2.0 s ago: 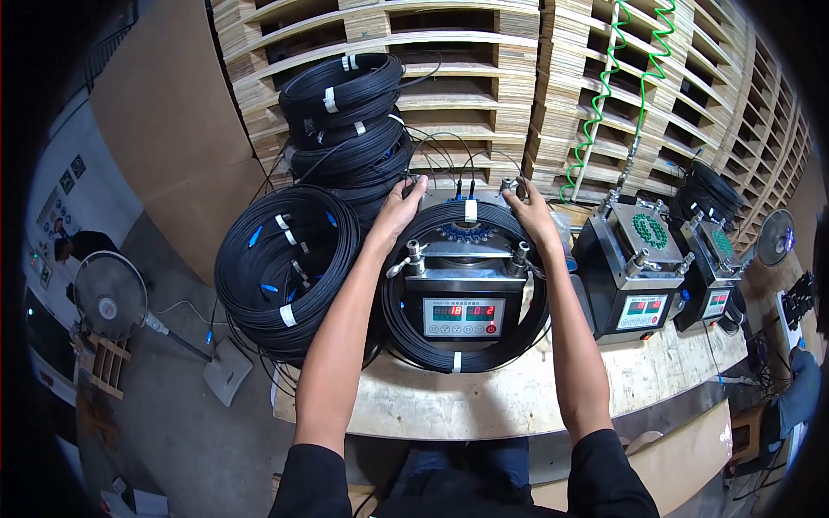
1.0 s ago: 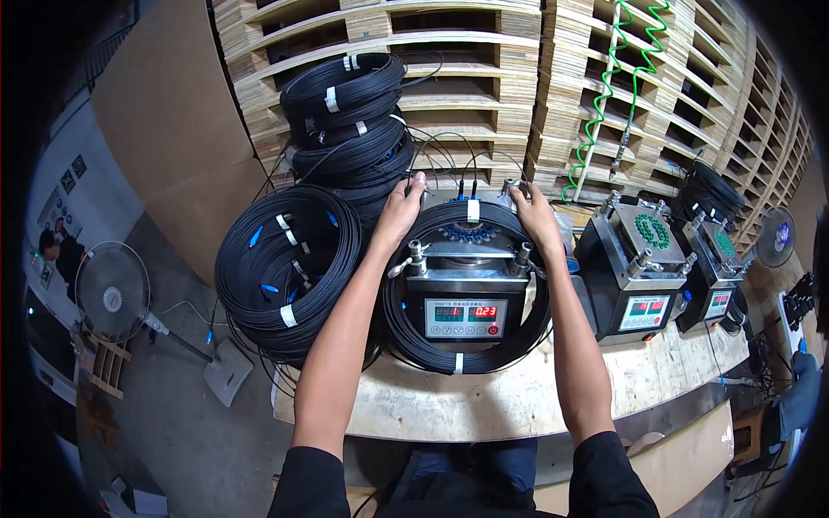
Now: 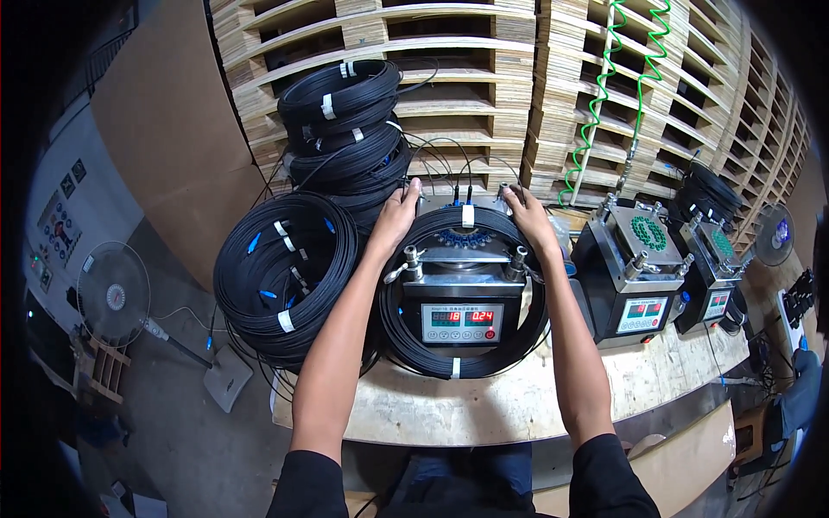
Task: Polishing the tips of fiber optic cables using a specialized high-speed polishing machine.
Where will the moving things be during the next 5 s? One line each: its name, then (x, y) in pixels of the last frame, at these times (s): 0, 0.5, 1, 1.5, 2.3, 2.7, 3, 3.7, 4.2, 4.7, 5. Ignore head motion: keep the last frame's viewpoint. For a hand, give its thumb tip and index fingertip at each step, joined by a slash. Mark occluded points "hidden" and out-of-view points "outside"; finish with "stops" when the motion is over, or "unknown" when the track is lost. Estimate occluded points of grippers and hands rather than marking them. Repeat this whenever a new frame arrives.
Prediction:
left hand: (416, 179)/(418, 197) (417, 181)/(412, 190) (418, 182)/(412, 190) (417, 183)/(409, 192) (423, 183)/(413, 192) (418, 181)/(408, 189) (419, 181)/(404, 187) unknown
right hand: (505, 190)/(509, 189) (507, 189)/(515, 191) (505, 188)/(514, 185) (509, 186)/(507, 187) (510, 186)/(513, 185) (505, 186)/(516, 183) (504, 186)/(519, 177) (504, 187)/(524, 176) (505, 187)/(520, 182) (505, 186)/(516, 183) (507, 189)/(510, 186)

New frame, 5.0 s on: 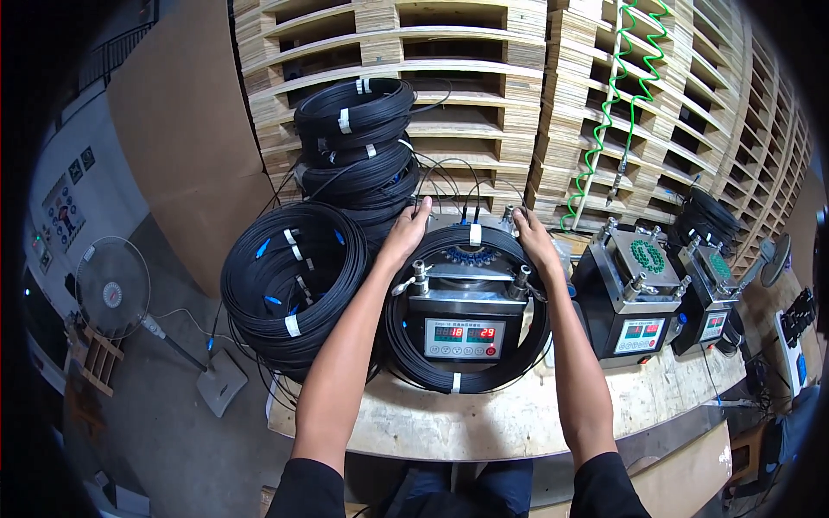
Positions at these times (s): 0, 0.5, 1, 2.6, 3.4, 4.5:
right hand: (515, 211)/(517, 208) (518, 212)/(520, 211) (518, 211)/(522, 206) (536, 192)/(529, 214) (522, 205)/(523, 196) (559, 239)/(552, 227)

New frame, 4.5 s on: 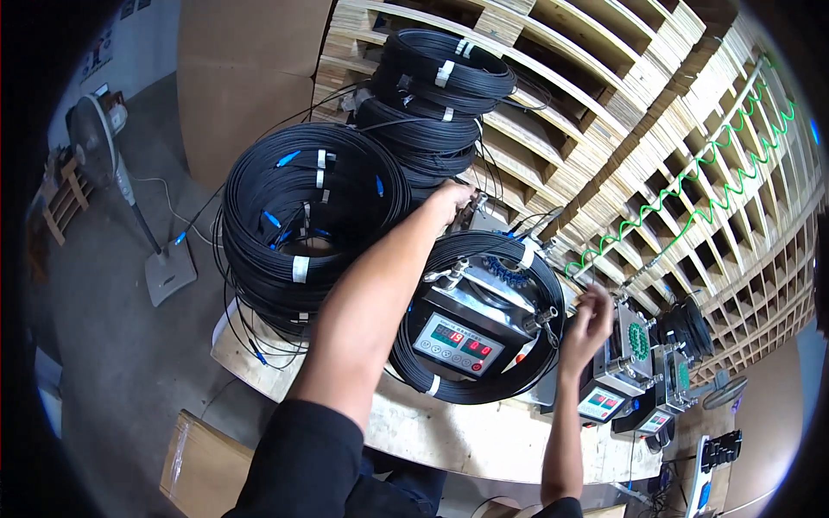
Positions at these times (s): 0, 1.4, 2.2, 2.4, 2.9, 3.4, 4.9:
left hand: (479, 185)/(480, 196) (440, 285)/(445, 269) (464, 300)/(448, 291) (483, 299)/(460, 290) (482, 296)/(478, 254) (483, 289)/(477, 232) (513, 241)/(511, 226)
right hand: (593, 300)/(593, 286) (562, 309)/(567, 299) (559, 307)/(566, 298) (563, 315)/(570, 310) (550, 341)/(555, 346) (522, 325)/(526, 329) (518, 238)/(527, 238)

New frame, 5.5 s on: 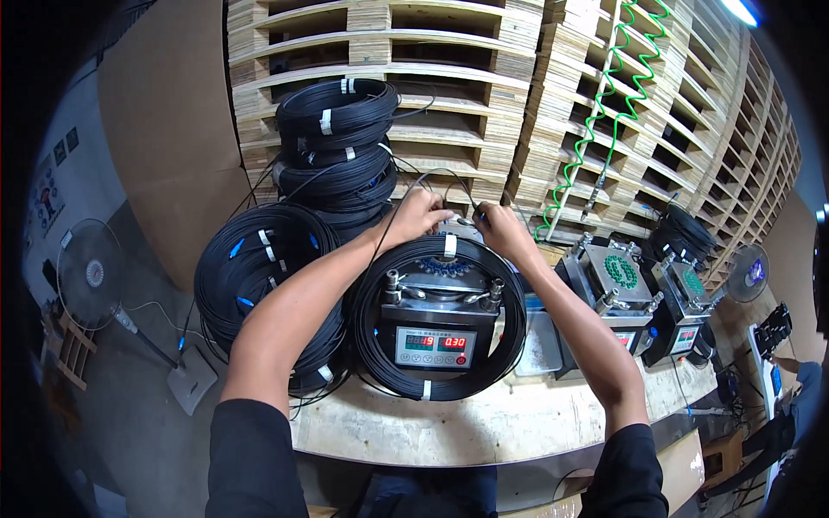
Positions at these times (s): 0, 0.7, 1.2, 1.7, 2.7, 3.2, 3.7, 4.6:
black fiber optic cable coil: (439, 317) (441, 318) (443, 317) (444, 317) (465, 341) (427, 461) (426, 448) (427, 447)
left hand: (447, 216)/(441, 217) (404, 178)/(410, 166) (347, 245)/(365, 231) (370, 283)/(367, 254) (379, 267)/(373, 248) (370, 406)/(365, 413) (373, 405)/(366, 407) (405, 255)/(401, 251)
right hand: (479, 221)/(480, 215) (480, 227)/(477, 226) (530, 270)/(516, 252) (524, 291)/(512, 264) (560, 289)/(558, 269) (486, 408)/(483, 408) (475, 412)/(485, 401) (493, 247)/(493, 255)

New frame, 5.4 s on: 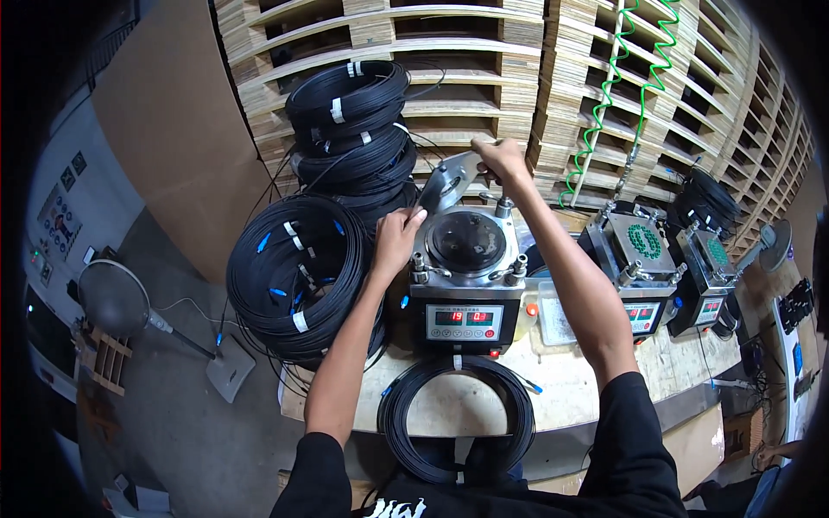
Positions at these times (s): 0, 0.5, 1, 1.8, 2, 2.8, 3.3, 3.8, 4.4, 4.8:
square metal polishing fixture plate: (447, 185) (425, 188) (429, 184) (397, 189) (404, 189) (417, 190) stops
metal spray gun with green hose: (627, 171) (627, 171) (627, 171) (616, 185) (609, 180) (513, 259) (524, 276) (528, 266) (468, 188) (526, 211)
left hand: (425, 212)/(418, 217) (411, 216)/(407, 234) (410, 220)/(401, 236) (389, 223)/(384, 227) (395, 222)/(389, 230) (416, 226)/(405, 250) (415, 227)/(406, 247) stops
right hand: (470, 142)/(477, 162) (424, 143)/(444, 155) (430, 153)/(443, 168) (611, 179)/(615, 173) (603, 175)/(609, 171) (505, 241)/(499, 221) (517, 256)/(514, 238) (522, 251)/(518, 241) (472, 165)/(467, 159) (523, 196)/(515, 192)

